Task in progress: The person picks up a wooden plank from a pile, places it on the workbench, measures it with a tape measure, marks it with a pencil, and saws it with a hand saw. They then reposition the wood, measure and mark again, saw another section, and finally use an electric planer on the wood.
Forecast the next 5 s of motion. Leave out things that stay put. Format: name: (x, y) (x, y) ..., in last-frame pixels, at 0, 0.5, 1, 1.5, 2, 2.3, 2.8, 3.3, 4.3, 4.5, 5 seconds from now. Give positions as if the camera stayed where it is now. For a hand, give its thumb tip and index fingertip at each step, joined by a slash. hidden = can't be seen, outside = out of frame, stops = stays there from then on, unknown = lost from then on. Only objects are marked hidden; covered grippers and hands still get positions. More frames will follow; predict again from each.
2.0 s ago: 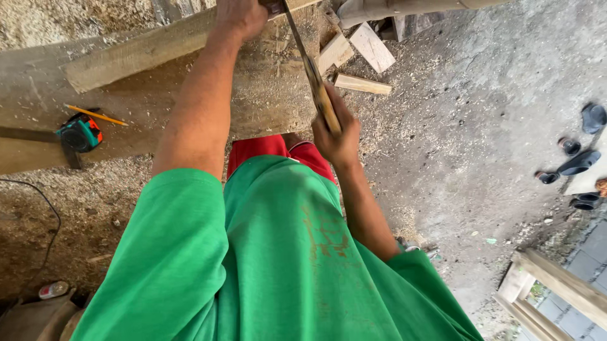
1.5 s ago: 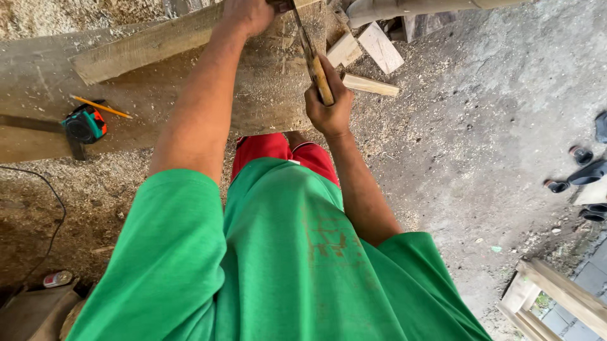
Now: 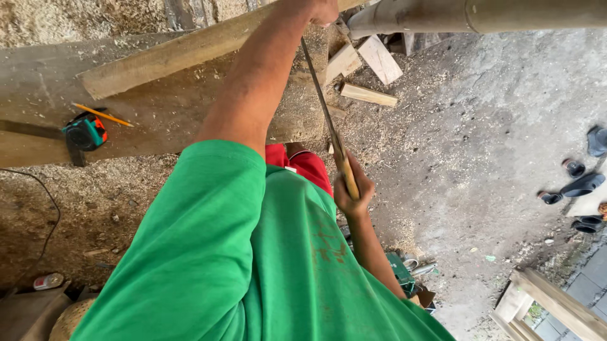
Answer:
hand saw with wooden handle: (327, 118) (321, 91) (164, 130) (8, 110) outside outside (214, 63) (283, 72) (283, 60) stops
short sawn piece of plank: hidden hidden (131, 55) outside outside stops
teal and orange tape measure: (85, 132) (85, 132) (85, 132) (85, 132) (85, 132) (85, 132) (115, 113) (139, 98) (142, 108) (168, 97) (203, 51)
orange pencil: (103, 116) (103, 116) (103, 116) (103, 116) (103, 116) (103, 116) (103, 116) (103, 116) (123, 81) (165, 76) outside
right hand: (344, 170)/(350, 149) (320, 113)/(329, 85) (236, 129)/(214, 105) (137, 128)/(96, 110) (96, 119)/(44, 100) (114, 122)/(57, 101) (240, 122)/(229, 96) (252, 108)/(263, 85) (176, 89)/(173, 88) (192, 89)/(199, 84) (322, 1)/outside

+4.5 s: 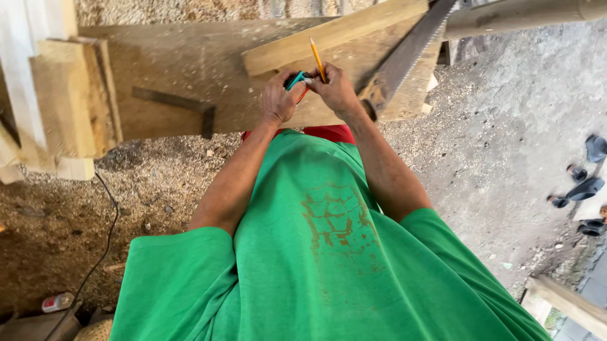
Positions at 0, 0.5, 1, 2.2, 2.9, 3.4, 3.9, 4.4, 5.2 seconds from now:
teal and orange tape measure: (296, 83) (319, 47) (312, 49) (324, 48) (322, 48) (314, 49) (219, 65) (197, 97) (197, 97)
orange pencil: (318, 60) outside (434, 2) (368, 39) (367, 38) (386, 30) (308, 70) (256, 81) (318, 74)
dark metal try square: (180, 101) (180, 101) (180, 101) (180, 101) (180, 101) (180, 101) (180, 101) (180, 101) (231, 111)
left hand: (303, 83)/(298, 78) (332, 51)/(301, 41) (319, 55)/(292, 48) (324, 50)/(294, 47) (323, 50)/(292, 46) (322, 54)/(300, 48) (234, 55)/(210, 60) (223, 94)/(188, 97) (258, 120)/(240, 115)
right hand: (306, 81)/(310, 77) (410, 15)/(413, 10) (403, 21)/(405, 22) (346, 45)/(350, 43) (343, 44)/(347, 42) (367, 29)/(358, 47) (304, 71)/(310, 81) (262, 81)/(270, 89) (300, 78)/(301, 89)

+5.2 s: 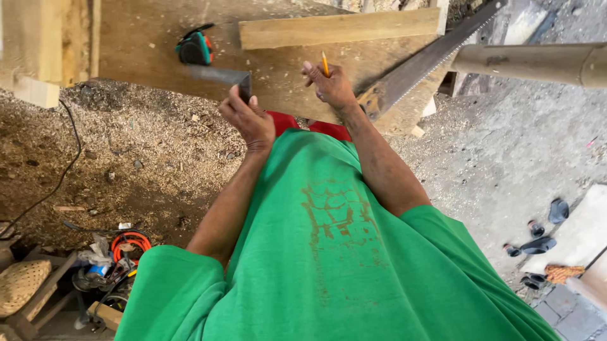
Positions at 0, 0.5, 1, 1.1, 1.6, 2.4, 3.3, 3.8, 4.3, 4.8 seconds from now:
orange pencil: (325, 64) (371, 50) (368, 43) (367, 44) (367, 44) (366, 45) (373, 40) (372, 71) (253, 48) (228, 67)
dark metal try square: (226, 77) (347, 39) (347, 40) (347, 40) (346, 41) (346, 41) (346, 42) (348, 38) (201, 51) (147, 39)
left hand: (253, 95)/(235, 85) (331, 72)/(335, 47) (331, 64)/(351, 16) (328, 64)/(349, 18) (327, 64)/(347, 17) (327, 66)/(345, 19) (329, 65)/(344, 18) (333, 55)/(336, 39) (219, 60)/(203, 46) (202, 64)/(178, 30)
right hand: (307, 65)/(304, 77) (344, 59)/(343, 66) (343, 51)/(339, 55) (342, 55)/(339, 54) (342, 56)/(338, 54) (341, 57)/(337, 61) (358, 40)/(358, 25) (357, 75)/(364, 81) (258, 58)/(269, 55) (294, 73)/(304, 70)

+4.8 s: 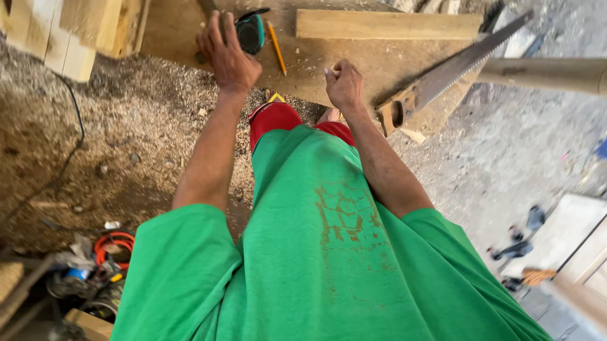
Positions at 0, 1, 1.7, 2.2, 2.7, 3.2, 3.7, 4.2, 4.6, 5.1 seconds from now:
hand saw with wooden handle: (449, 73) (501, 130) (498, 129) (493, 115) (497, 110) (504, 117) (499, 119) (488, 114) (473, 96) (466, 92)
long wooden plank: (389, 25) (434, 76) (471, 85) (475, 86) stops
left hand: (242, 53)/(227, 15) (391, 78)/(405, 53) (428, 86)/(449, 60) (453, 75)/(448, 58) (448, 80)/(432, 69) (448, 79)/(428, 72) (445, 81)/(424, 75) (445, 81)/(428, 73) (442, 79)/(429, 72) (444, 76)/(434, 71)
right hand: (327, 70)/(337, 68) (483, 143)/(481, 149) (479, 152)/(482, 154) (477, 144)/(480, 134) (477, 144)/(480, 134) (477, 162)/(481, 150) (469, 166)/(477, 155) (453, 161)/(470, 149) (449, 128)/(465, 116) (441, 126)/(455, 114)

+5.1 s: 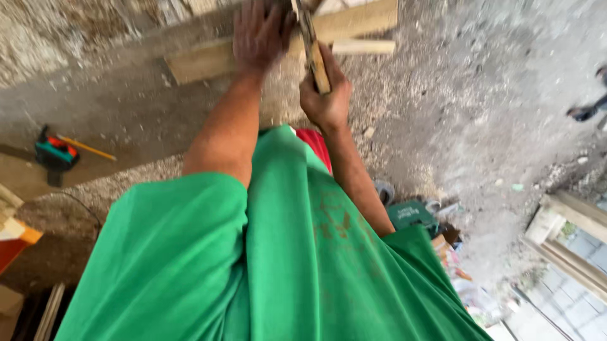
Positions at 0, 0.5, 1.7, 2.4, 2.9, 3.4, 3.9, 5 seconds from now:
hand saw with wooden handle: (307, 33) (305, 23) (317, 68) (318, 77) (317, 71) (314, 58) (316, 64) (303, 23)
right hand: (313, 86)/(321, 61) (312, 81)/(320, 52) (324, 141)/(337, 106) (326, 144)/(338, 112) (325, 136)/(340, 105) (329, 134)/(337, 104) (326, 136)/(335, 104) (310, 93)/(319, 64)

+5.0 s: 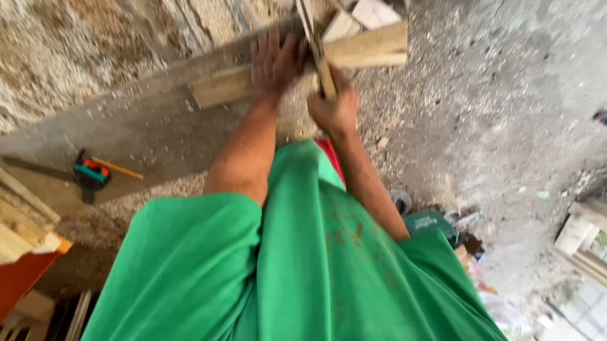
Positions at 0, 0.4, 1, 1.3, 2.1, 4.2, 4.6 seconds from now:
hand saw with wooden handle: (316, 47) (326, 88) (318, 52) (343, 149) (329, 90) (331, 100) (185, 96)
long wooden plank: (303, 63) (302, 63) (303, 63) (303, 62) (245, 79) stops
short sawn piece of plank: hidden hidden hidden hidden (372, 31) (328, 44) (153, 77)
left hand: (303, 44)/(290, 42) (303, 44)/(291, 40) (303, 38)/(291, 31) (303, 39)/(292, 38) (353, 39)/(347, 19) (342, 10)/(327, 10) (180, 79)/(144, 82)
right hand: (324, 112)/(332, 84) (336, 151)/(346, 120) (325, 113)/(334, 86) (356, 213)/(367, 187) (329, 120)/(340, 93) (333, 131)/(345, 104) (245, 128)/(217, 121)

